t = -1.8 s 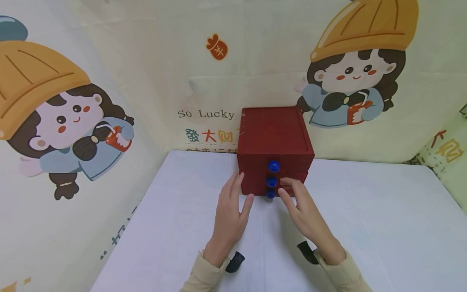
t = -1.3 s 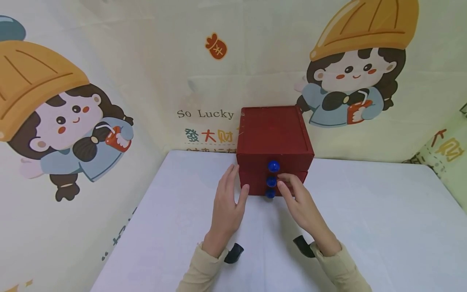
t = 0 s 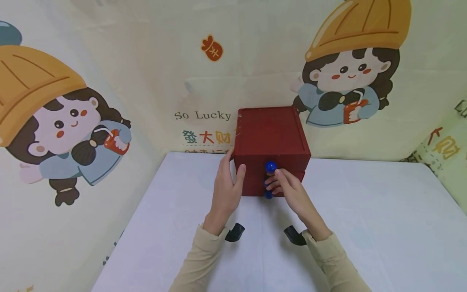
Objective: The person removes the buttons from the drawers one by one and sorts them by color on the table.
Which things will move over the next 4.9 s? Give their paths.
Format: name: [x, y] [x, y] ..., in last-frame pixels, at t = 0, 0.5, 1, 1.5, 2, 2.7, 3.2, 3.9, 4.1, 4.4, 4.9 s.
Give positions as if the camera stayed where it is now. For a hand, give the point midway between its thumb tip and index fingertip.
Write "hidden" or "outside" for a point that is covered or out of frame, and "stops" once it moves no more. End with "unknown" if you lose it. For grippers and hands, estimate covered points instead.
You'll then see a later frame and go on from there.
red drawer with blue knob: [271, 163] [271, 163] [271, 163] [271, 163] [271, 163] [272, 164] [272, 166] [272, 169] [272, 171] stops
left hand: [237, 157] [238, 152] [237, 150] stops
right hand: [272, 176] [268, 174] [268, 173] [266, 171] [266, 172] [266, 174] [266, 176] [266, 182] [267, 183] [267, 185] [266, 188]

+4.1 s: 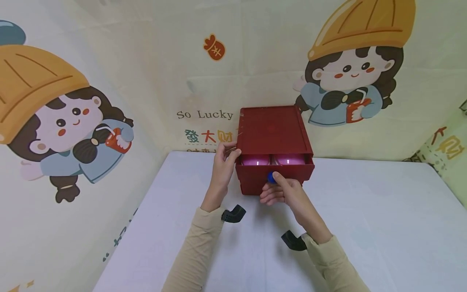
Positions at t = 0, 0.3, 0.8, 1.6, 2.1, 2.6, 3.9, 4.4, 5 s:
red drawer with blue knob: [274, 170] [275, 171] [275, 174] [275, 176] [276, 177] [275, 178] [277, 181] stops
right hand: [269, 182] [269, 184] [268, 187] [270, 193] [270, 196] [270, 197] [271, 207] [271, 209] [272, 213]

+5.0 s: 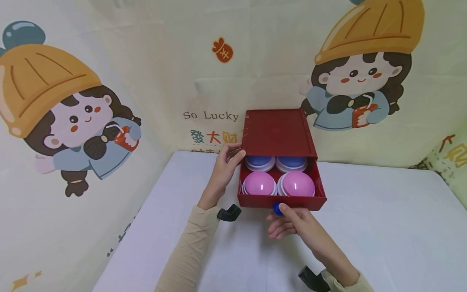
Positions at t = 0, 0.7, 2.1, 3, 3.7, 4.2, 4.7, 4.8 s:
red drawer with blue knob: [281, 185] [281, 188] [282, 190] [282, 191] stops
right hand: [275, 214] [275, 220] [276, 227] [277, 230] [276, 234] [276, 238] stops

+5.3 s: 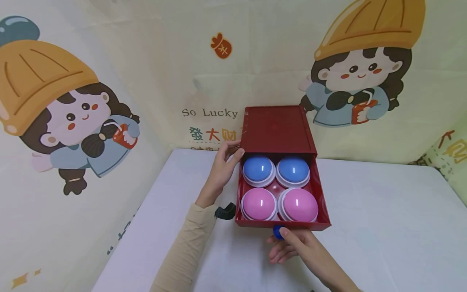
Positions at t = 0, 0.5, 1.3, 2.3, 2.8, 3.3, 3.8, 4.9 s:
right hand: [275, 236] [275, 237] [290, 237] [305, 229] [312, 225] [310, 216] [306, 208] [297, 206]

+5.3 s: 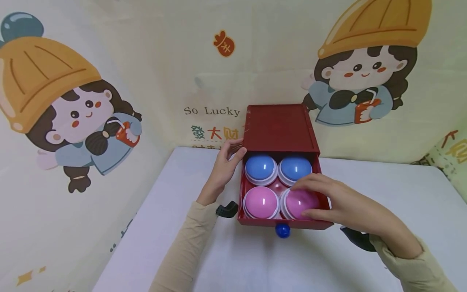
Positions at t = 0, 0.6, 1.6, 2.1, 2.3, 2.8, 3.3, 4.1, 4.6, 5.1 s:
pink button with white base: [301, 204] [301, 204] [300, 203] [300, 204] [300, 203] [300, 201] [302, 199] [307, 195] [319, 188] [326, 182]
right hand: [298, 206] [297, 212] [297, 212] [298, 212] [298, 211] [299, 209] [301, 207] [306, 202] [318, 196] [326, 190]

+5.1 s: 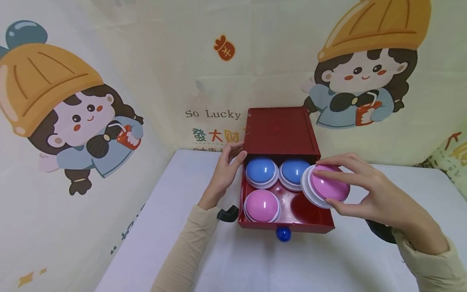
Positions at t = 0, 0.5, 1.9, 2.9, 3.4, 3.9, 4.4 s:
pink button with white base: [326, 185] [338, 181] [349, 175] [340, 179] [337, 181] [335, 183] [333, 185]
right hand: [326, 193] [338, 189] [347, 182] [337, 181] [335, 184] [331, 186] [329, 187]

